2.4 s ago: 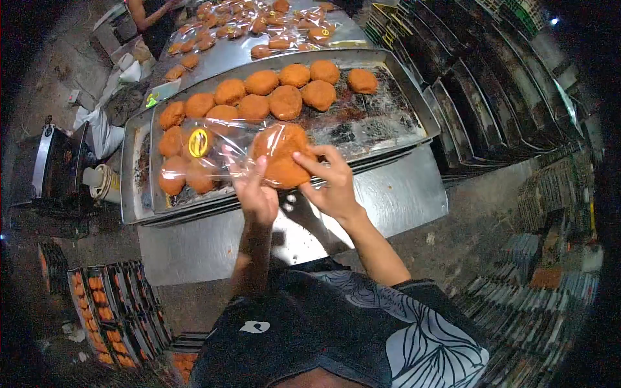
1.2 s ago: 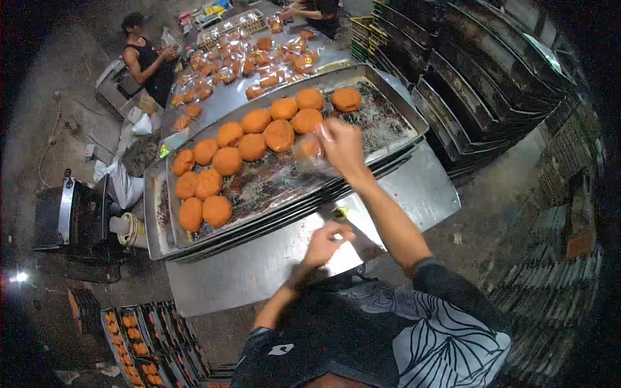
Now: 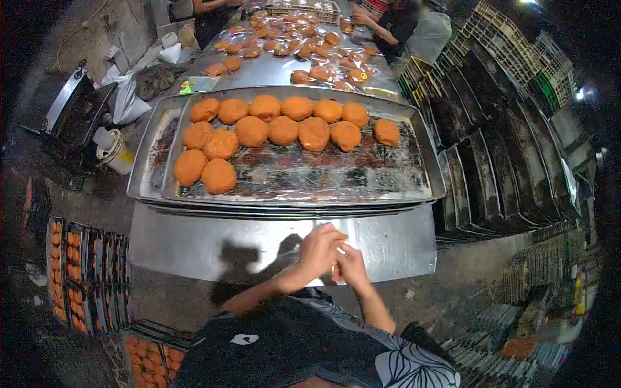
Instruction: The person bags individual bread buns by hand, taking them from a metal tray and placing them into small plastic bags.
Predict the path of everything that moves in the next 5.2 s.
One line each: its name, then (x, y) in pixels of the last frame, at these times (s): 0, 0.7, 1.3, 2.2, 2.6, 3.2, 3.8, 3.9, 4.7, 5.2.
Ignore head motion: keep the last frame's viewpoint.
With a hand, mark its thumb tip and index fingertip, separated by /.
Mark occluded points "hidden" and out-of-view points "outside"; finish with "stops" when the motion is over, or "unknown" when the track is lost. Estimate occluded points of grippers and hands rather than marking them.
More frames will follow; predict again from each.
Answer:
round orange bun: (282, 130) (259, 150) (248, 170) hidden hidden hidden hidden hidden hidden hidden
round orange bun: (313, 133) (313, 133) (313, 133) (313, 133) (313, 133) (287, 173) (322, 202) (322, 189) hidden hidden
clear plastic bag with yellow label: (332, 254) (146, 185) (254, 176) hidden hidden hidden hidden hidden hidden hidden
clear plastic bag with yellow label: hidden hidden hidden (345, 249) (371, 194) (212, 166) (321, 171) (326, 165) hidden hidden
clear plastic bag with yellow label: hidden hidden hidden hidden hidden hidden hidden hidden (346, 247) (355, 257)
left hand: (342, 244)/(343, 238) (141, 185)/(145, 174) (264, 192)/(278, 188) (342, 265)/(345, 259) (344, 240)/(342, 224) (199, 170)/(205, 160) (311, 185)/(330, 167) (314, 182)/(335, 168) (342, 270)/(342, 265) (374, 266)/(373, 265)
right hand: (345, 245)/(339, 235) (262, 161)/(263, 138) (271, 202)/(298, 179) (348, 269)/(349, 264) (387, 218)/(369, 201) (288, 192)/(302, 159) (312, 224)/(357, 198) (320, 214)/(363, 191) (355, 243)/(352, 230) (367, 266)/(362, 263)

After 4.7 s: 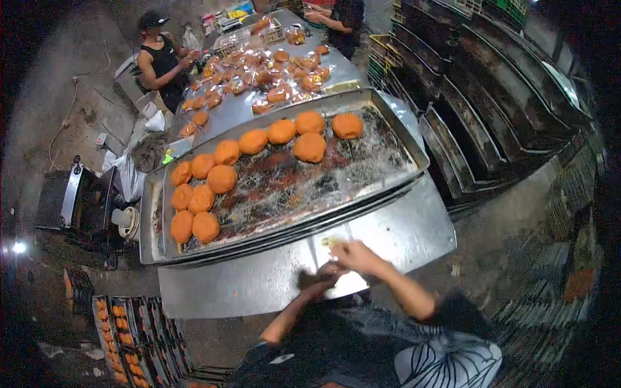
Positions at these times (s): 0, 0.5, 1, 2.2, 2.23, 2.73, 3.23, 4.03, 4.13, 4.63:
round orange bun: (310, 147) (310, 147) (310, 147) (298, 72) (291, 57) hidden hidden hidden hidden hidden
round orange bun: (310, 123) (310, 123) (310, 123) (310, 123) (310, 123) (310, 123) (310, 123) (256, 233) (266, 232) (274, 224)
clear plastic bag with yellow label: (335, 256) (340, 265) (222, 213) (275, 89) (278, 69) hidden hidden hidden hidden hidden
clear plastic bag with yellow label: hidden hidden hidden hidden hidden (337, 258) (226, 202) (210, 210) (214, 212) (260, 230)
left hand: (346, 278)/(346, 272) (359, 270)/(361, 269) (216, 218)/(220, 209) (337, 283)/(336, 273) (337, 282)/(337, 274) (347, 271)/(346, 270) (228, 219)/(228, 210) (221, 235)/(222, 212) (235, 238)/(240, 214) (283, 254)/(290, 250)
right hand: (328, 253)/(325, 241) (357, 270)/(355, 268) (266, 202)/(269, 181) (266, 157)/(271, 131) (269, 179)/(273, 149) (353, 274)/(352, 273) (284, 170)/(285, 171) (260, 264)/(260, 228) (268, 260)/(276, 226) (286, 240)/(298, 225)

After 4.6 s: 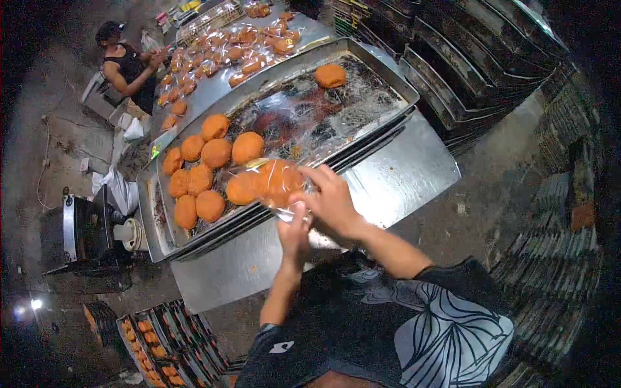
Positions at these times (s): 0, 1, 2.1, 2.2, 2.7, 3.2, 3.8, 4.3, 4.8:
round orange bun: (243, 188) (243, 188) (213, 188) (194, 217) (238, 192) hidden hidden hidden hidden
round orange bun: (330, 76) (330, 76) (330, 76) (330, 76) (330, 76) (330, 76) (330, 76) (317, 73) (250, 202)
clear plastic bag with yellow label: hidden (343, 210) (163, 235) (169, 224) (232, 185) hidden hidden hidden hidden
clear plastic bag with yellow label: hidden hidden hidden hidden hidden (344, 205) (348, 175) (206, 212) (219, 192)
left hand: (298, 204)/(304, 198) (343, 220)/(343, 219) (163, 233)/(164, 224) (172, 226)/(170, 215) (239, 192)/(257, 178) (346, 225)/(346, 220) (360, 185)/(360, 177) (198, 216)/(199, 203) (239, 204)/(233, 188)
right hand: (298, 187)/(307, 170) (347, 241)/(347, 236) (216, 206)/(214, 176) (203, 225)/(191, 189) (258, 198)/(272, 155) (333, 205)/(329, 193) (366, 159)/(354, 152) (304, 84)/(310, 70) (248, 221)/(245, 178)

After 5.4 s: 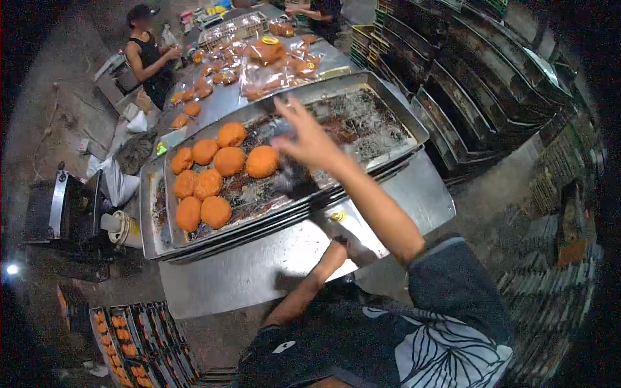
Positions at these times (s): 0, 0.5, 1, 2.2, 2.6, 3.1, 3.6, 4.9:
round orange bun: (262, 162) (262, 162) (262, 162) (279, 208) (260, 207) (301, 75) hidden hidden
clear plastic bag with yellow label: hidden (348, 233) (314, 215) (232, 185) (236, 186) (284, 78) hidden hidden
clear plastic bag with yellow label: hidden hidden hidden hidden hidden hidden (354, 234) (336, 244)
left hand: (347, 247)/(350, 243) (350, 247)/(352, 243) (344, 230)/(343, 229) (250, 195)/(248, 179) (248, 208)/(260, 186) (350, 253)/(347, 243) (355, 245)/(354, 246) (349, 244)/(351, 242)
right hand: (284, 146)/(288, 111) (357, 258)/(357, 255) (347, 209)/(336, 201) (270, 219)/(298, 181) (266, 225)/(281, 176) (276, 123)/(284, 100) (359, 248)/(362, 248) (358, 257)/(358, 253)

